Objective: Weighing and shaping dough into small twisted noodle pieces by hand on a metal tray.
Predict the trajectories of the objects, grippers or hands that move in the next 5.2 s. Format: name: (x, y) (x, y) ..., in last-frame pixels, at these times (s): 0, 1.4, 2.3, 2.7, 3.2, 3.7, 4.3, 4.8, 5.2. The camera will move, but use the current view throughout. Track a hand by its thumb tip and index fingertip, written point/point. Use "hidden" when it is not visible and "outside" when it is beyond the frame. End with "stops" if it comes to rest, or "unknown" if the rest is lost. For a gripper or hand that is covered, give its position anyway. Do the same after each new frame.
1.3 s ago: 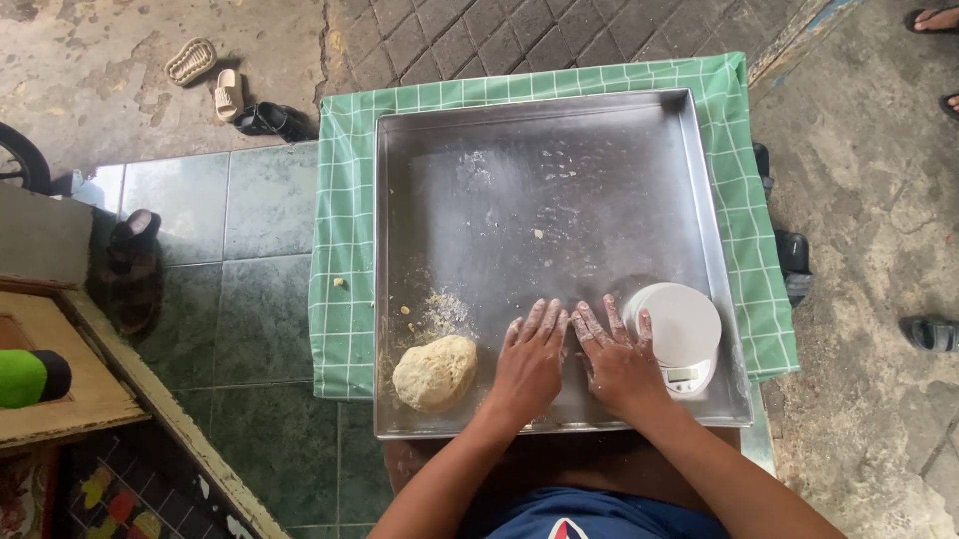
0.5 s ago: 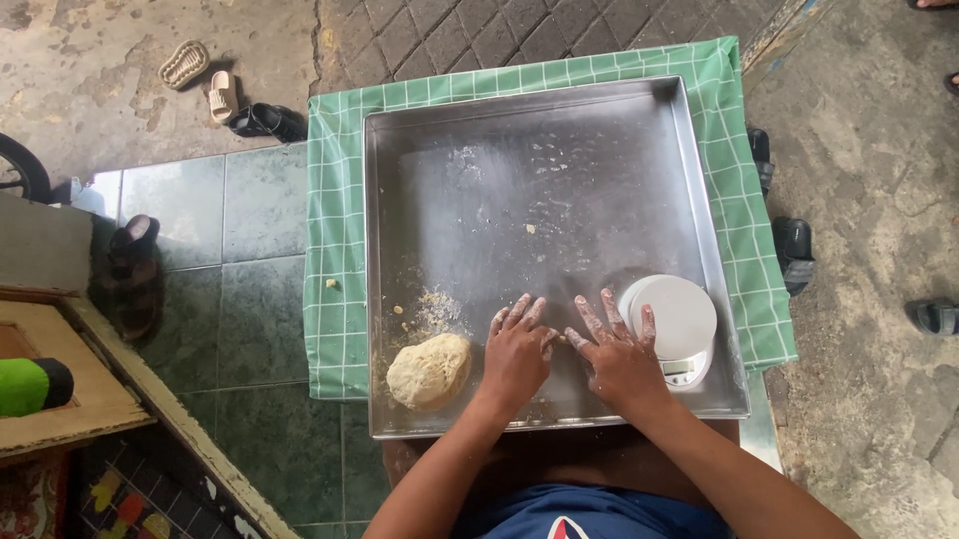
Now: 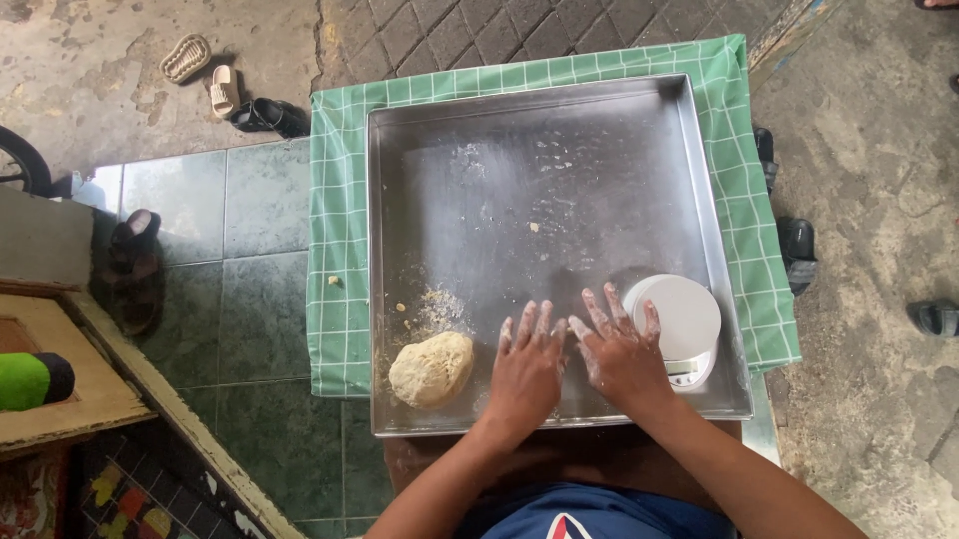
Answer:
left hand: (564, 358)/(565, 327) (565, 353)/(551, 307) (550, 319)/(541, 282) (553, 338)/(542, 298) (538, 354)/(529, 310) (556, 370)/(549, 325) (559, 373)/(555, 327) (571, 364)/(556, 316) (577, 319)/(562, 273)
right hand: (582, 344)/(573, 325) (579, 355)/(560, 315) (567, 316)/(550, 279) (561, 339)/(552, 303) (569, 352)/(560, 315) (571, 358)/(560, 323) (582, 343)/(574, 316) (588, 393)/(578, 359) (583, 398)/(574, 372)

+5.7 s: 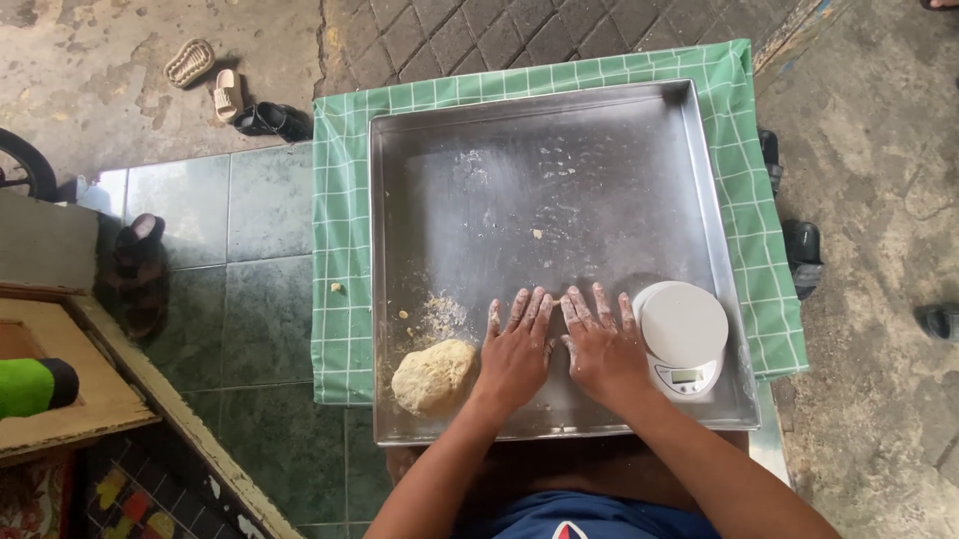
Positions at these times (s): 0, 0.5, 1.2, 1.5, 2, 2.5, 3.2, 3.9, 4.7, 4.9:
thin dough strip: (556, 302) (553, 302) (549, 301) (547, 301) hidden hidden hidden hidden hidden (564, 349)
left hand: (553, 341)/(549, 299) (555, 327)/(548, 288) (545, 319)/(544, 282) (545, 345)/(542, 307) (556, 353)/(553, 311) (556, 363)/(550, 317) (556, 354)/(549, 310) (556, 362)/(553, 322) (573, 390)/(562, 342) (564, 399)/(560, 350)
right hand: (568, 339)/(565, 304) (568, 326)/(554, 287) (583, 318)/(554, 283) (562, 339)/(553, 308) (570, 350)/(560, 314) (562, 330)/(557, 315) (565, 330)/(548, 302) (563, 358)/(557, 319) (578, 381)/(574, 341) (585, 395)/(572, 349)

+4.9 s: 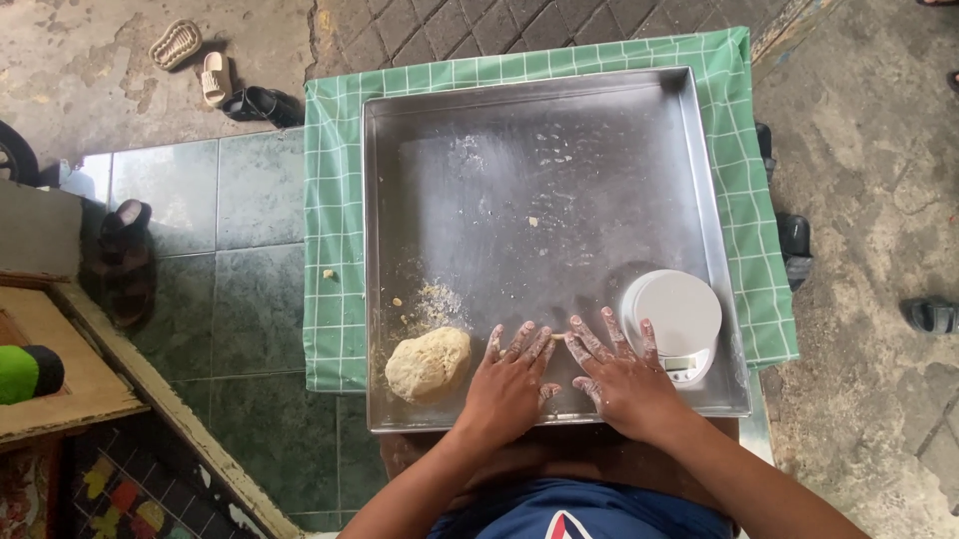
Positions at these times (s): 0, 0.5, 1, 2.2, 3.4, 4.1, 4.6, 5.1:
thin dough strip: (557, 337) (561, 343) (561, 348) (557, 369) (547, 273) (544, 296) (547, 308) (550, 321)
left hand: (558, 386)/(553, 338) (561, 383)/(554, 338) (563, 392)/(556, 340) (562, 420)/(552, 376) (537, 289)/(542, 256) (540, 346)/(535, 307) (551, 343)/(549, 300) (546, 375)/(542, 332)
right hand: (579, 383)/(566, 336) (580, 382)/(563, 335) (577, 382)/(561, 335) (594, 401)/(573, 382) (563, 279)/(551, 256) (557, 344)/(559, 307) (549, 342)/(554, 299) (560, 371)/(563, 332)

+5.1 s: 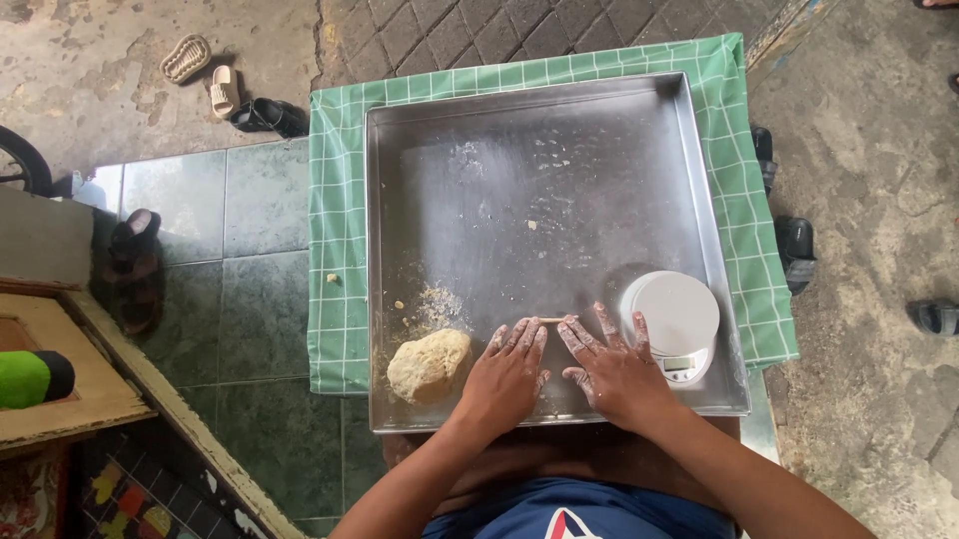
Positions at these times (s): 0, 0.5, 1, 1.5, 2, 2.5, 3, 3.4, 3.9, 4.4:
thin dough strip: (550, 320) (555, 329) (555, 342) (554, 350) (549, 351) (543, 241) stops
left hand: (546, 375)/(543, 332) (554, 379)/(550, 332) (557, 399)/(544, 351) (550, 397)/(543, 355) (530, 356)/(528, 349) (522, 243)/(521, 240) (501, 258)/(501, 229) (523, 341)/(523, 319) (534, 372)/(532, 327) (534, 373)/(525, 326)
right hand: (560, 370)/(563, 332) (562, 372)/(566, 330) (575, 388)/(571, 337) (557, 390)/(556, 353) (565, 350)/(569, 350) (560, 238)/(566, 237) (519, 344)/(516, 330) (556, 317)/(549, 323) (540, 326)/(537, 288) (590, 355)/(552, 322)

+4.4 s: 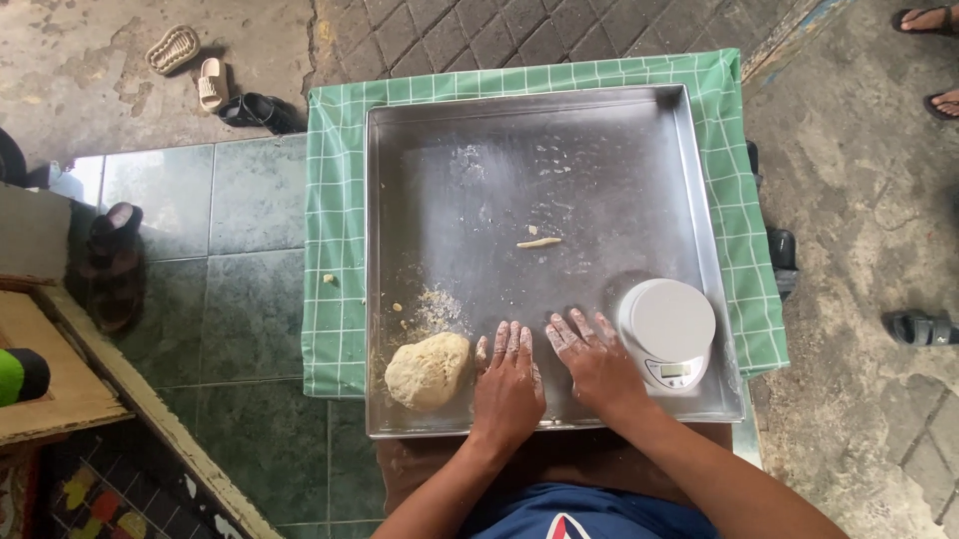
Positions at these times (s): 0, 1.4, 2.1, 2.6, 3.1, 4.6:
left hand: (533, 378)/(524, 331) (558, 363)/(553, 327) (552, 365)/(548, 325) (554, 361)/(550, 320) (545, 344)/(547, 304) (526, 373)/(519, 335)
right hand: (588, 361)/(550, 328) (583, 361)/(560, 326) (581, 371)/(555, 324) (594, 357)/(560, 309) (578, 347)/(553, 303) (530, 351)/(536, 303)

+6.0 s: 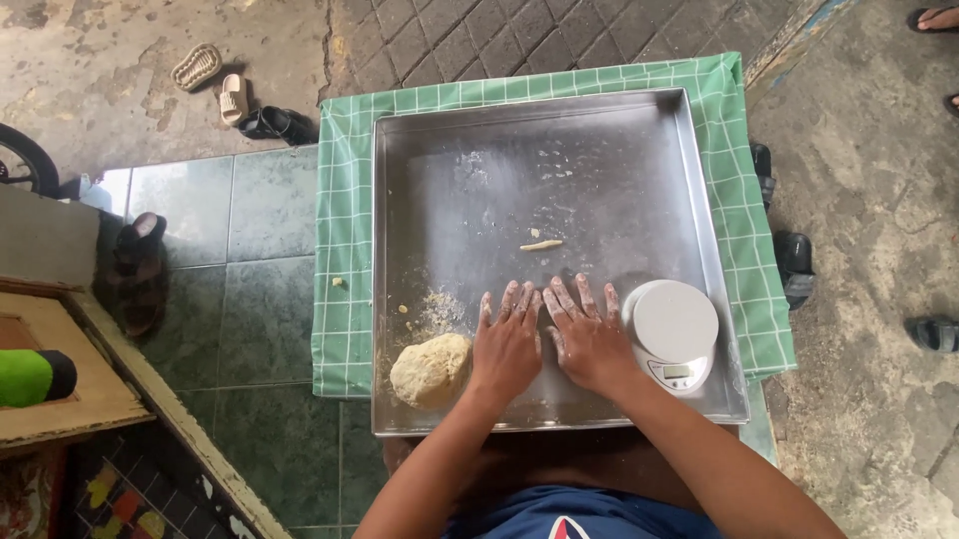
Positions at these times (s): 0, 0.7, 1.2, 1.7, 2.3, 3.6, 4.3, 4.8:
left hand: (545, 331)/(538, 302) (531, 359)/(522, 311) (528, 367)/(514, 323) (521, 371)/(509, 318) (521, 364)/(503, 312) (505, 362)/(482, 303) stops
right hand: (550, 330)/(547, 295) (553, 352)/(555, 309) (530, 333)/(529, 296) (529, 335)/(531, 293) (525, 339)/(521, 300) (508, 336)/(513, 297) (529, 382)/(529, 336) (524, 377)/(520, 329)

